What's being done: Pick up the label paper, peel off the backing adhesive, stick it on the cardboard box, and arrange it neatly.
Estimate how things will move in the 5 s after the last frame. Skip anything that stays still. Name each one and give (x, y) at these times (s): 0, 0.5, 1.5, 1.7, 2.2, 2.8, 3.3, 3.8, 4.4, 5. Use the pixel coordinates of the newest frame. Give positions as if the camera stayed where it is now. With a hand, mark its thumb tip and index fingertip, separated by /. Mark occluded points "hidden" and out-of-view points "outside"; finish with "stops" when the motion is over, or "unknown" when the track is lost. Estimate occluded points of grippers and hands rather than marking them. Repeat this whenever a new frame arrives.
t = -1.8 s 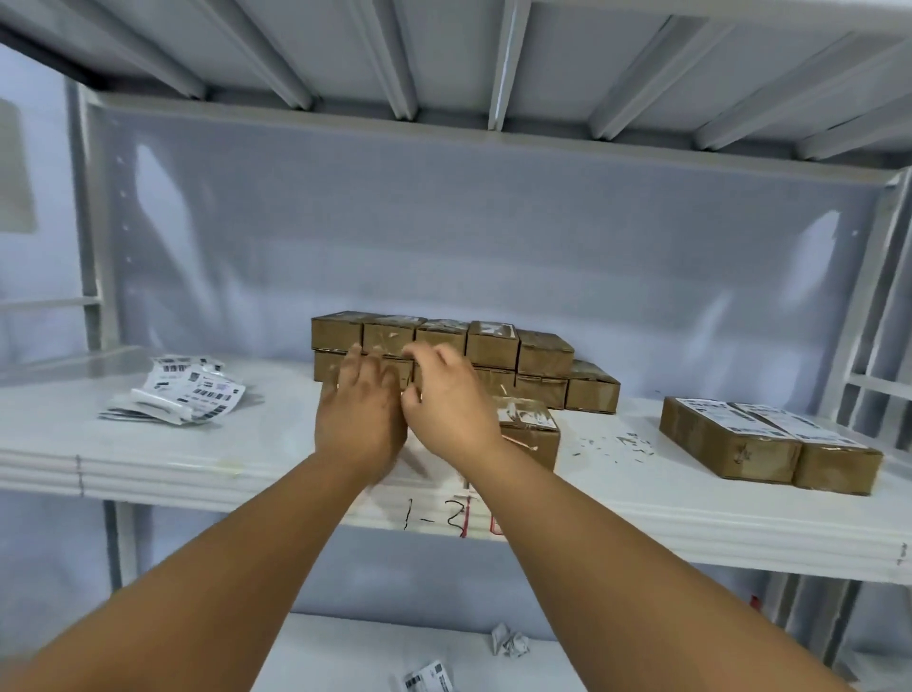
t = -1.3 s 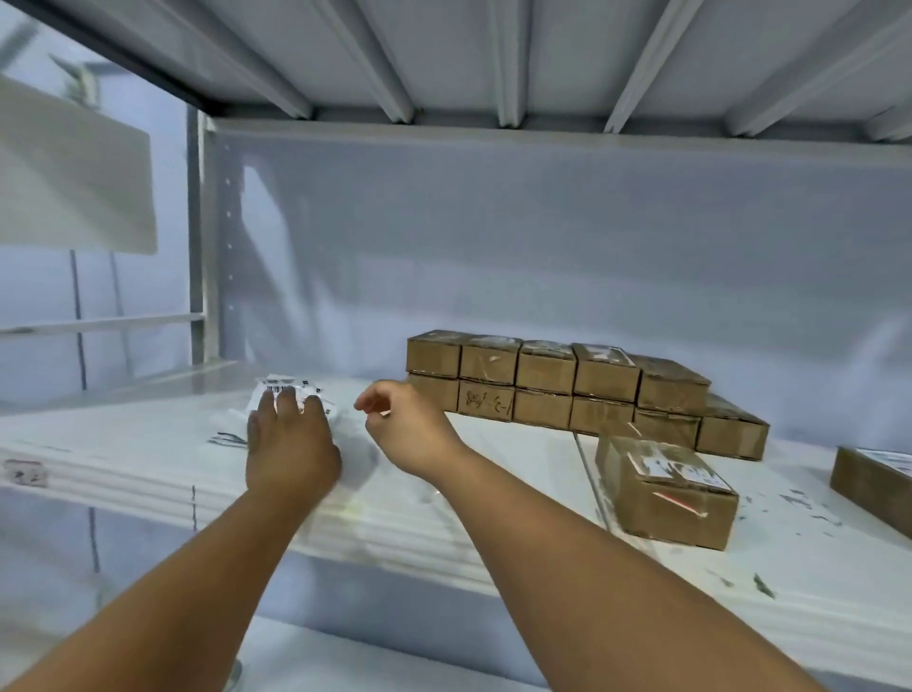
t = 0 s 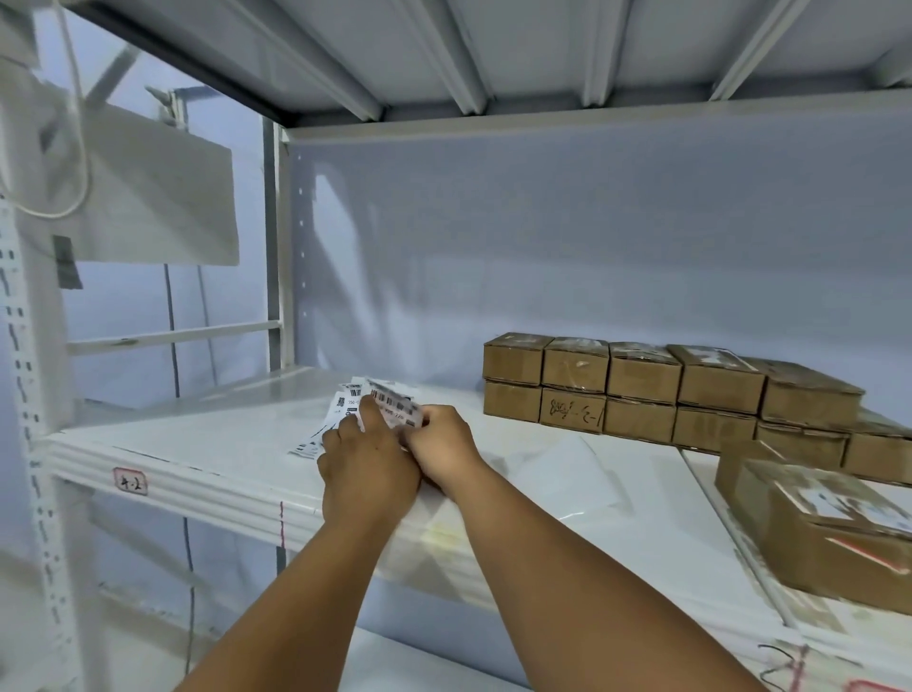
white printed shipping label: (392, 408) (443, 386) (678, 353) (715, 356) (776, 360) (800, 314) (739, 340) (816, 383) (835, 449) (828, 457)
translucent white backing sheet: hidden hidden hidden hidden (672, 408) (562, 463) hidden hidden hidden hidden
left hand: (397, 442)/(359, 397) (395, 446)/(364, 409) (637, 379)/(636, 381) (677, 392)/(676, 384) (629, 431)/(629, 415) (498, 451)/(481, 419) (665, 383)/(667, 371) (774, 412)/(794, 403) (780, 475)/(837, 452) (815, 494)/(818, 451)
right hand: (402, 433)/(391, 435) (463, 395)/(453, 388) (712, 354)/(708, 369) (705, 407)/(705, 399) (856, 349)/(846, 369) (840, 343)/(827, 341) (762, 380)/(759, 387) (863, 381)/(845, 409) (875, 483)/(844, 450) (873, 507)/(834, 451)

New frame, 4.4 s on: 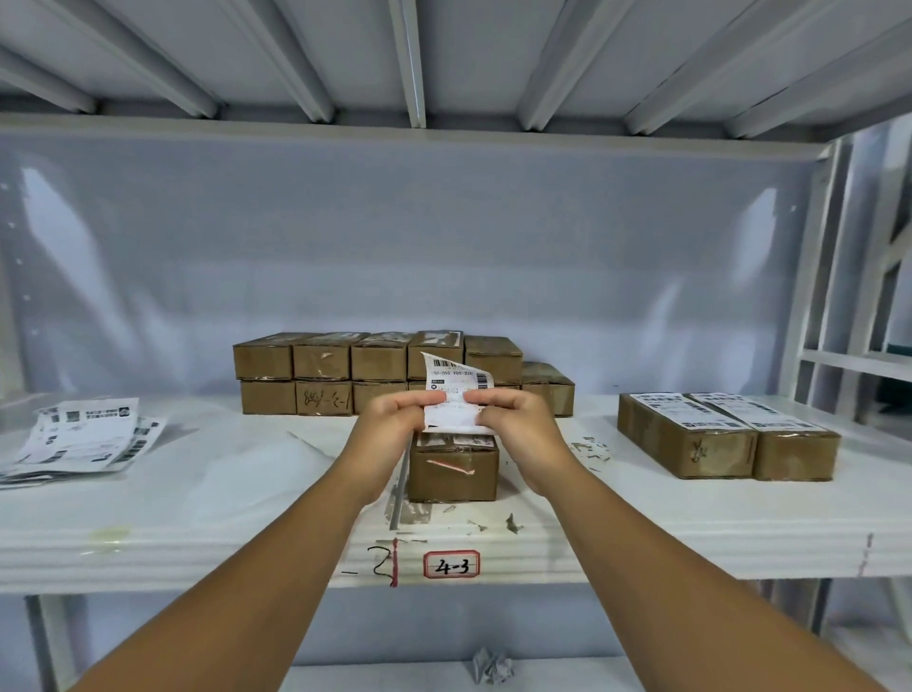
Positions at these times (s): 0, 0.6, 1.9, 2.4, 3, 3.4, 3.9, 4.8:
white printed shipping label: (456, 397) (452, 403) (448, 404) (445, 408) (448, 411) (456, 419) (454, 427) (454, 426)
left hand: (417, 422)/(450, 398) (437, 431)/(446, 400) (436, 430)/(457, 415) (435, 427)/(456, 428) (430, 420)/(459, 423) (418, 422)/(452, 434) (424, 403)/(444, 425) (451, 430)/(447, 397)
right hand: (477, 416)/(462, 396) (473, 433)/(456, 398) (478, 433)/(452, 406) (475, 432)/(446, 410) (461, 434)/(451, 411) (479, 439)/(462, 412) (482, 427)/(474, 427) (462, 434)/(457, 406)

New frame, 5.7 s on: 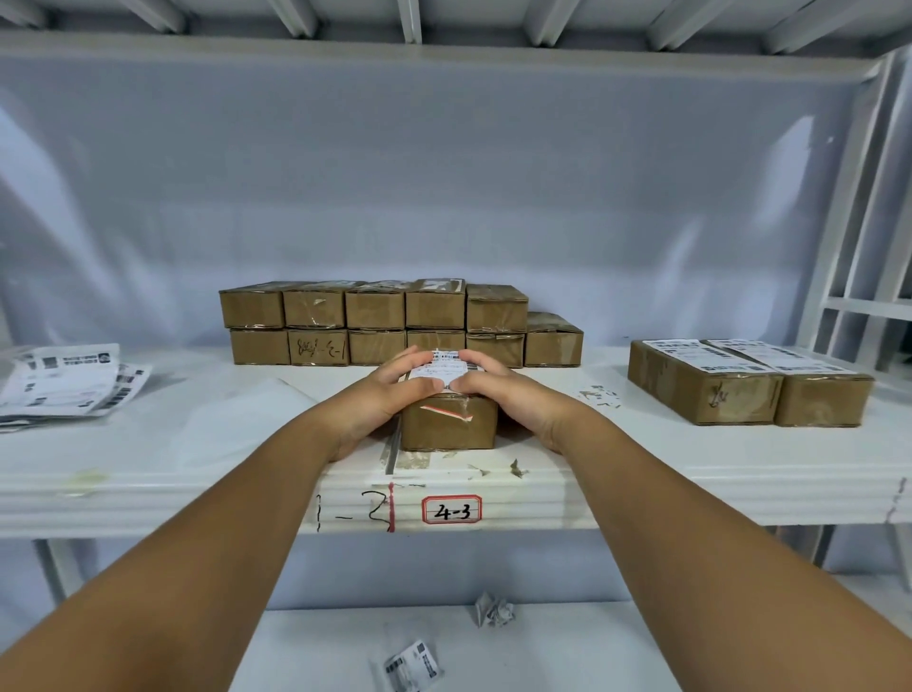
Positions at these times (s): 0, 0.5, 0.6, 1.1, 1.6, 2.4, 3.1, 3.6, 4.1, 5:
small cardboard box with red streak: (449, 414) (452, 411) (452, 412) (469, 401) (586, 389) (652, 379) (662, 375) stops
small taped cardboard box: (553, 340) (553, 340) (553, 340) (553, 340) (553, 340) (553, 340) (553, 340) (553, 340) (535, 332) (545, 345)
white printed shipping label: (446, 371) (452, 374) (451, 375) (468, 365) (581, 358) (653, 353) (668, 354) stops
left hand: (447, 380)/(450, 349) (435, 388)/(450, 356) (416, 390)/(450, 358) (451, 363)/(451, 354) (601, 396)/(582, 350) (649, 398)/(668, 355) (566, 362)/(579, 355) (443, 370)/(451, 375) (443, 378)/(455, 382) (453, 373)/(462, 381)
right hand: (443, 383)/(446, 352) (477, 392)/(451, 362) (490, 387)/(451, 363) (498, 353)/(490, 354) (622, 344)/(625, 357) (728, 348)/(720, 356) (594, 357)/(580, 346) (551, 342)/(544, 312) (530, 344)/(541, 327) (520, 352)/(554, 336)

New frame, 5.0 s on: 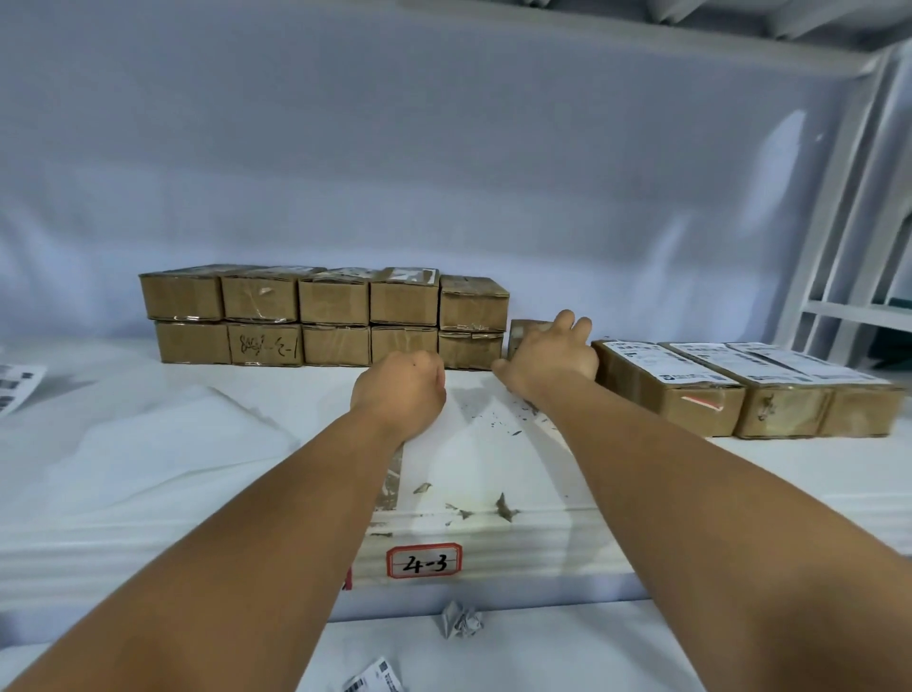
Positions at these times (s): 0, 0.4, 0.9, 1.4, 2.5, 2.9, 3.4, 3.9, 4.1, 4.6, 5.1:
small taped cardboard box: (530, 347) (508, 370) (409, 406) (407, 407) (417, 409) stops
white printed shipping label: outside outside outside outside outside outside outside (11, 353) (95, 327) (144, 381) (176, 371)
pile of printed labels: (17, 387) (17, 387) (17, 387) (17, 387) (17, 387) (17, 387) (17, 387) (17, 387) (17, 387) (17, 387) outside
left hand: (425, 378)/(436, 387) (451, 396)/(468, 369) (364, 393)/(382, 373) (376, 436)/(370, 383) outside outside outside outside outside/(19, 348) (71, 424)/outside (54, 423)/(47, 383)
right hand: (501, 355)/(539, 336) (470, 398)/(520, 363) (393, 468)/(409, 360) (388, 438)/(429, 357) (119, 428)/(94, 413) (83, 404)/(88, 391) (16, 430)/outside (13, 358)/(42, 367) (42, 313)/(90, 309) (191, 369)/(170, 367) (228, 367)/(198, 354)

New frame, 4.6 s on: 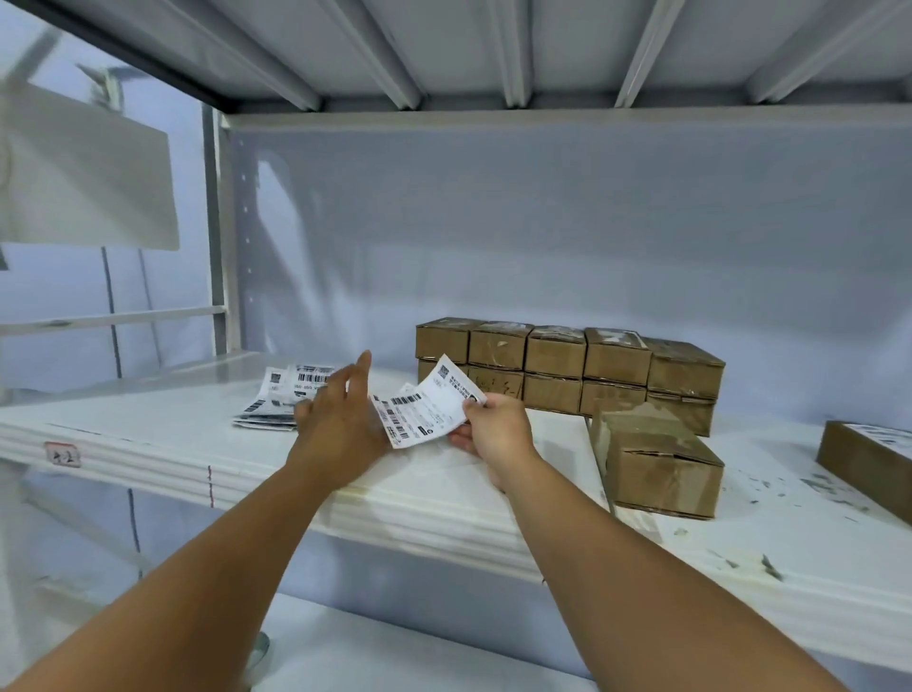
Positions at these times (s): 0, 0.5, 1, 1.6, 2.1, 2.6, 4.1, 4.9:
white printed shipping label: (429, 405) (447, 401) (505, 385) (476, 389) (478, 389) (477, 389) (456, 408) (454, 397)
curled printed label: hidden hidden (426, 397) (426, 397) (426, 397) (427, 398) (300, 392) (316, 404)
left hand: (400, 430)/(359, 350) (388, 427)/(382, 399) (371, 402)/(368, 414) (322, 419)/(357, 358) (368, 408)/(370, 411) (373, 405)/(386, 389) (375, 389)/(377, 403) (401, 405)/(398, 391)
right hand: (469, 402)/(456, 398) (491, 403)/(475, 391) (518, 413)/(514, 393) (503, 406)/(494, 386) (490, 413)/(507, 389) (489, 412)/(505, 388) (480, 411)/(485, 390) (507, 383)/(499, 382)

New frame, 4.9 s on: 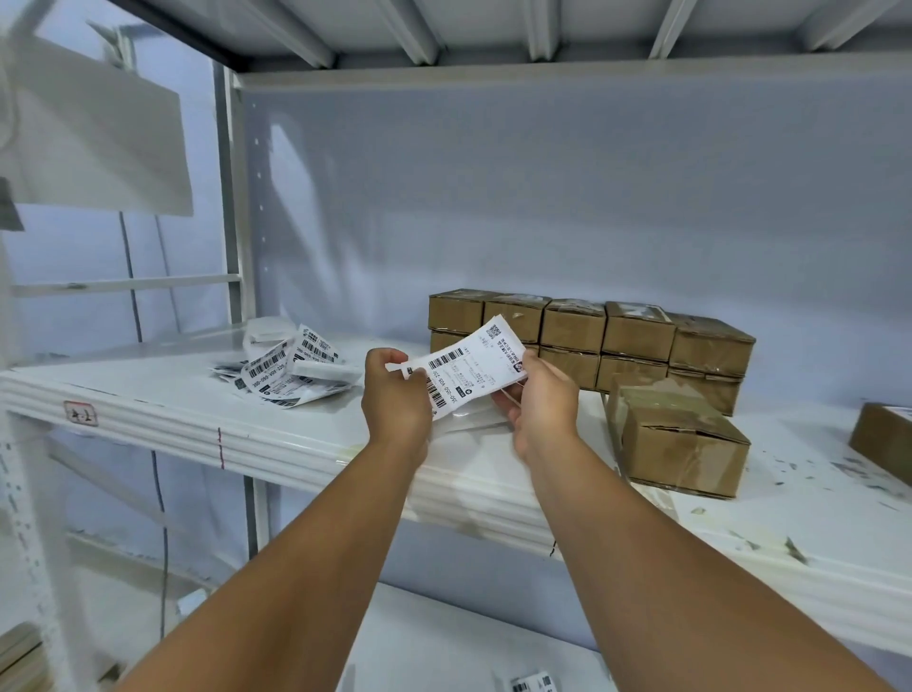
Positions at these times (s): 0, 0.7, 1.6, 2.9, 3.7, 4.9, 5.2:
white printed shipping label: (466, 367) (441, 337) (451, 349) (464, 342) (577, 310) (688, 371) (689, 372)
translucent white backing sheet: hidden hidden (490, 356) (488, 396) (441, 378) stops
left hand: (411, 374)/(408, 360) (464, 359)/(466, 356) (408, 363)/(424, 362) (448, 372)/(466, 353) (549, 318)/(556, 300) (657, 389)/(658, 382) (658, 395)/(666, 381)
right hand: (521, 354)/(513, 353) (477, 370)/(468, 363) (525, 369)/(509, 366) (548, 348)/(525, 372) (622, 326)/(602, 288) (723, 379)/(704, 378) (727, 395)/(713, 375)

